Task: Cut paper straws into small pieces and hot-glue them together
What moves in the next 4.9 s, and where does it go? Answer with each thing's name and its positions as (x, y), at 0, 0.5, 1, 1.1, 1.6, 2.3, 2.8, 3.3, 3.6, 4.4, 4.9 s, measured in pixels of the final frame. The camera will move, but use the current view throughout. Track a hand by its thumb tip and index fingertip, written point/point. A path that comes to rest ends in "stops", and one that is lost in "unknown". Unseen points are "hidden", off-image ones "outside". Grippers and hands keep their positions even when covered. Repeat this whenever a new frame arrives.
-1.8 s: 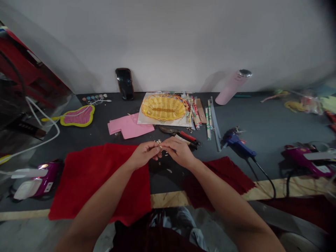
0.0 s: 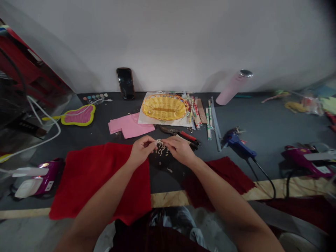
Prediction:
red and white handled pruning shears: (179, 134) (176, 133) (178, 125) (185, 128) (182, 127) (166, 137) (165, 136) (165, 138) (166, 140) stops
short thin pale stick: (158, 143) (147, 135) (148, 133) (148, 133) (148, 133) (148, 133) (149, 132) (149, 136) (150, 138) stops
left hand: (157, 143)/(156, 145) (148, 135)/(147, 139) (148, 135)/(148, 136) (149, 135)/(148, 136) (148, 135)/(148, 135) (148, 136)/(148, 135) (150, 137)/(150, 136) (151, 137)/(151, 140) (153, 139)/(153, 140) (152, 140)/(153, 144) (152, 140)/(152, 144)
right hand: (167, 144)/(160, 142) (178, 139)/(181, 137) (184, 129)/(179, 131) (187, 127)/(182, 129) (178, 142)/(177, 133) (176, 147)/(168, 138) (175, 147)/(168, 139) (174, 148)/(167, 140) (171, 147)/(168, 132) (173, 147)/(168, 131) (173, 147)/(168, 136)

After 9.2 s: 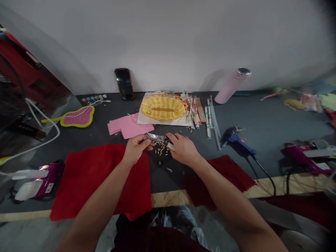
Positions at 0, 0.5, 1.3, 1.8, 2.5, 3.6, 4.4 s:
red and white handled pruning shears: (165, 140) (165, 140) (165, 142) (165, 141) (167, 140) (169, 140) (183, 131)
short thin pale stick: (149, 139) (149, 139) (149, 142) (149, 142) (151, 140) (151, 139) (158, 144)
left hand: (151, 140)/(152, 142) (152, 140)/(152, 142) (151, 142)/(150, 145) (152, 142)/(152, 145) (152, 141)/(152, 144) (151, 139)/(151, 141) (156, 146)/(160, 145)
right hand: (171, 147)/(167, 135) (170, 146)/(166, 132) (171, 148)/(165, 137) (171, 148)/(165, 135) (171, 146)/(167, 134) (174, 146)/(168, 133) (164, 147)/(164, 150)

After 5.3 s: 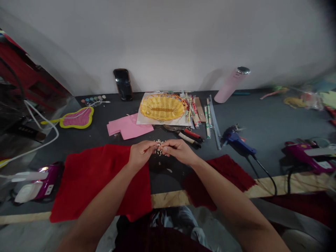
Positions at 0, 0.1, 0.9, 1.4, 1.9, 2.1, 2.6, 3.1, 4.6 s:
left hand: (155, 146)/(159, 144) (156, 144)/(157, 142) (161, 148)/(161, 148) (161, 148)/(162, 149) (160, 148)/(161, 149) (161, 149)/(161, 149) (161, 150)/(162, 151) (161, 149)/(162, 150) (160, 150)/(160, 148)

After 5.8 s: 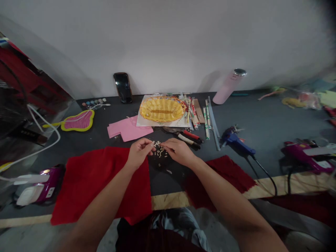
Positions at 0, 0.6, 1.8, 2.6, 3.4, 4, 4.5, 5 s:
red and white handled pruning shears: (181, 134) (180, 132) (163, 139) stops
short thin pale stick: (153, 143) (148, 136) (144, 133) (146, 137) (147, 139) stops
left hand: (154, 143)/(153, 145) (148, 138)/(148, 138) (144, 137)/(145, 135) (148, 138)/(149, 138) (148, 139)/(150, 140) (150, 141)/(150, 145) (150, 141)/(150, 140) (150, 141)/(150, 142)
right hand: (165, 147)/(159, 146) (181, 140)/(184, 138) (176, 150)/(165, 140) (175, 149)/(165, 140) (171, 147)/(166, 135) stops

